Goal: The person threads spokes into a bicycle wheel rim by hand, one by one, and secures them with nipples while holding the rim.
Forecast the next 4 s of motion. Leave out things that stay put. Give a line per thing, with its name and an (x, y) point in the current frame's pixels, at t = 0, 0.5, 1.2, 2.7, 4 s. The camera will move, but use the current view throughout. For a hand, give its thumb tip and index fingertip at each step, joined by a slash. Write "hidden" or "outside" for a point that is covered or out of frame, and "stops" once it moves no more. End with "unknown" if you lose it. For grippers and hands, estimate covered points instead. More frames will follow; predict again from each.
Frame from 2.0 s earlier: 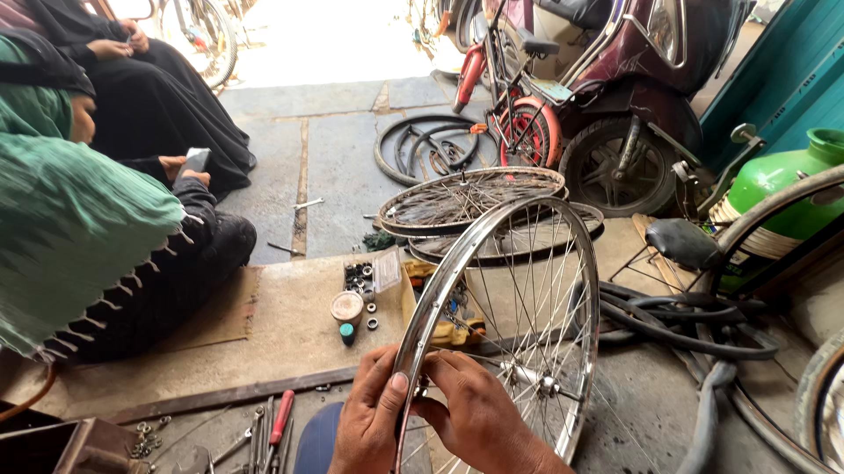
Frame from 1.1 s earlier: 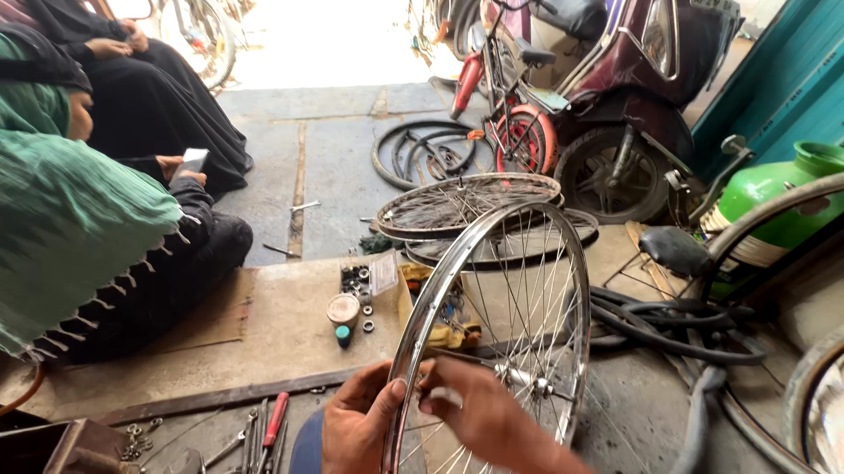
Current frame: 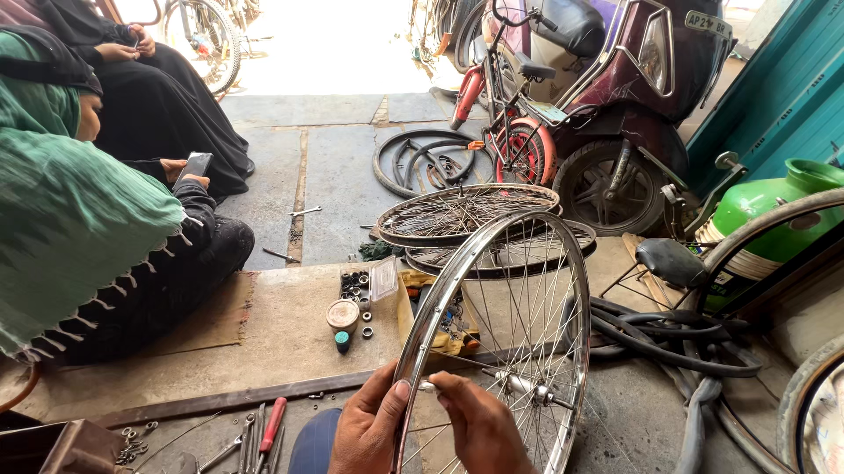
small round metal spoke wrench: (429, 386) (424, 387) (430, 397) (442, 370) (445, 376)
left hand: (403, 384)/(409, 361) (404, 387)/(413, 364) (392, 428)/(391, 397) (419, 365)/(427, 339) (421, 371)/(430, 357)
right hand: (440, 393)/(432, 377) (414, 399)/(425, 376) (429, 397)/(435, 387) (445, 387)/(440, 373) (429, 393)/(445, 379)

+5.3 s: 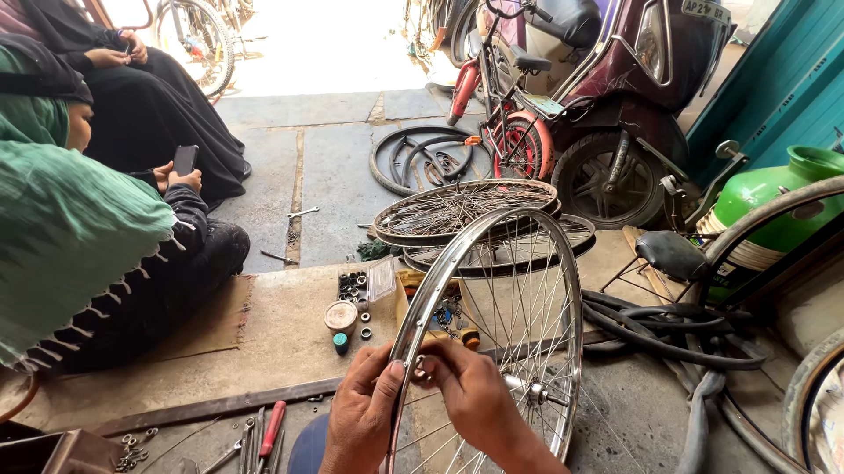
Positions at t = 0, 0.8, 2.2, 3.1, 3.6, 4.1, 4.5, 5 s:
shiny chrome spoked bicycle wheel: (489, 365) (491, 370) (490, 370) (507, 368) (501, 369) (494, 362) (491, 373) (498, 380)
small round metal spoke wrench: (421, 369) (433, 378) (430, 360) (448, 363) (439, 362) (430, 362) (423, 373) (418, 431)
left hand: (399, 364)/(406, 343) (405, 368)/(414, 347) (394, 400)/(392, 370) (429, 350)/(436, 326) (414, 363)/(419, 337) (408, 365)/(399, 337) (401, 372)/(401, 349) (390, 423)/(390, 391)
right hand: (427, 361)/(415, 358) (429, 359)/(414, 362) (431, 371)/(439, 351) (440, 369)/(435, 347) (416, 364)/(439, 365) (431, 380)/(427, 366) (415, 393)/(426, 383) (419, 416)/(414, 408)

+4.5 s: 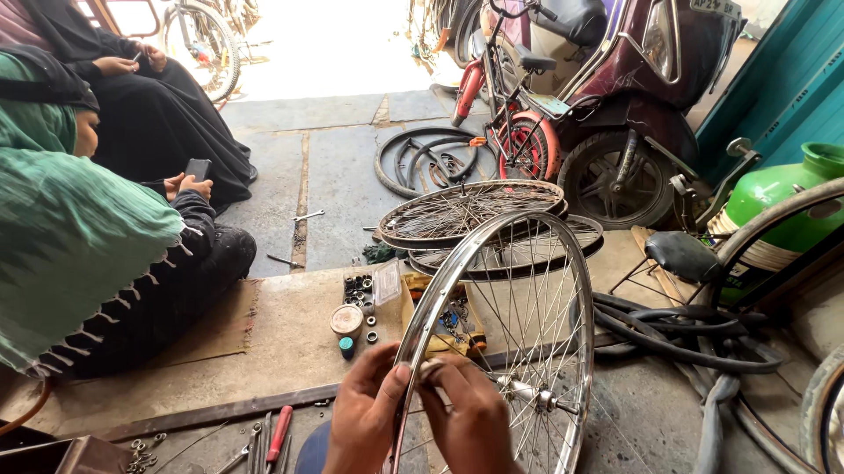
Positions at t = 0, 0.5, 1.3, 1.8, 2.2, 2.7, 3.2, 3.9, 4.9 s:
small round metal spoke wrench: (429, 369) (424, 426) (427, 394) (466, 314) (453, 323) (458, 328) (446, 328) (447, 324) (430, 361)
left hand: (407, 368)/(407, 345) (396, 418)/(396, 386) (400, 395)/(401, 365) (446, 307)/(457, 294) (431, 315)/(440, 299) (430, 318)/(439, 304) (428, 317)/(435, 304) (405, 348)/(413, 325) (407, 359)/(414, 332)
right hand: (421, 388)/(432, 379) (425, 412)/(420, 403) (416, 404)/(432, 402) (459, 338)/(459, 322) (442, 343)/(452, 328) (444, 350)/(461, 342) (451, 324)/(438, 316) (449, 329)/(458, 329) (411, 371)/(417, 345)

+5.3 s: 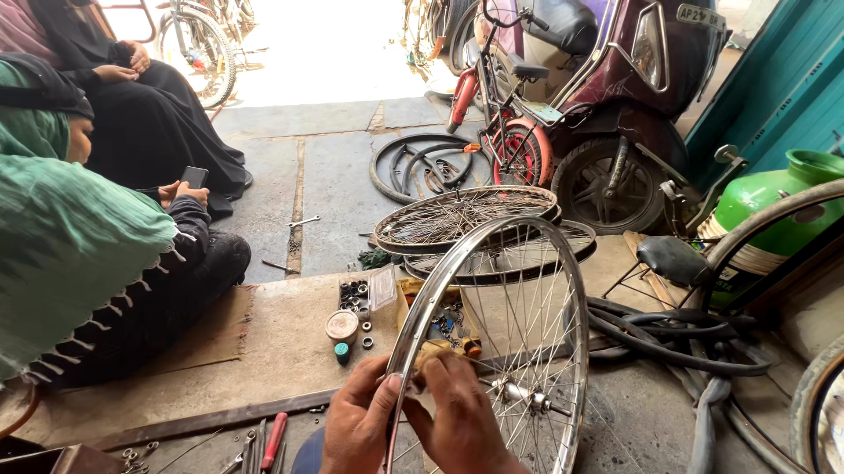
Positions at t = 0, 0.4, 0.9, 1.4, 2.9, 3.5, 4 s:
small round metal spoke wrench: (415, 384) (418, 377) (426, 379) (427, 377) (444, 394) (430, 380) (439, 377)
left hand: (397, 380)/(401, 356) (395, 381)/(400, 346) (405, 390)/(413, 372) (400, 386)/(411, 362) (401, 424)/(396, 388) (409, 372)/(410, 340) (406, 371)/(418, 349)
right hand: (399, 394)/(418, 373) (403, 396)/(410, 381) (410, 397)/(422, 383) (412, 387)/(437, 354) (449, 406)/(459, 386) (429, 390)/(411, 361) (434, 377)/(446, 374)

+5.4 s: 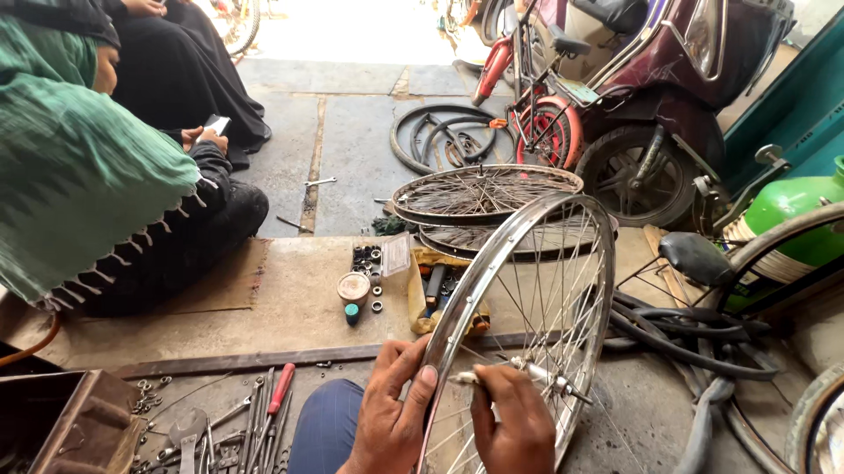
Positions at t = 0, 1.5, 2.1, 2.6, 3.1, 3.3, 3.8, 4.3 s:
shiny chrome spoked bicycle wheel: (518, 353) (525, 350) (519, 351) (528, 352) (541, 359) (537, 363) (528, 354) (506, 346)
small round metal spoke wrench: (463, 378) (446, 381) (449, 375) (475, 403) (479, 340) (478, 340) stops
left hand: (429, 367)/(435, 334) (427, 370)/(434, 352) (405, 414)/(400, 382) (433, 401)/(433, 361) (458, 327)/(464, 305) (450, 329)/(458, 309) (445, 334)/(454, 315) (444, 335)/(454, 310)
right hand: (472, 384)/(481, 365) (435, 380)/(448, 364) (450, 388)/(454, 363) (479, 413)/(483, 397) (467, 342)/(487, 341) (457, 352)/(473, 347) (456, 345)/(461, 325) (454, 350)/(480, 335)

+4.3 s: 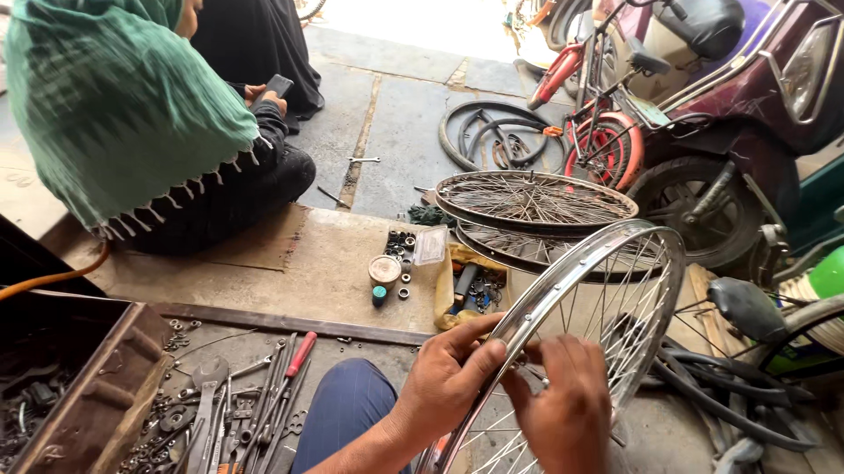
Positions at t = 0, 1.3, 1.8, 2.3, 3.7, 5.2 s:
shiny chrome spoked bicycle wheel: (564, 373) (575, 385) (576, 391) (570, 390) (558, 377) (595, 406)
small round metal spoke wrench: (522, 358) (493, 390) (511, 366) (509, 364) (475, 393) (592, 331)
left hand: (499, 348)/(509, 323) (475, 388)/(481, 347) (495, 352)/(502, 324) (490, 357)/(493, 334) (461, 375)/(471, 343) (536, 349)/(542, 334)
right hand: (500, 364)/(532, 354) (507, 395)/(495, 379) (496, 377)/(512, 346) (492, 366)/(515, 366) (486, 387)/(476, 371) (591, 337)/(606, 339)

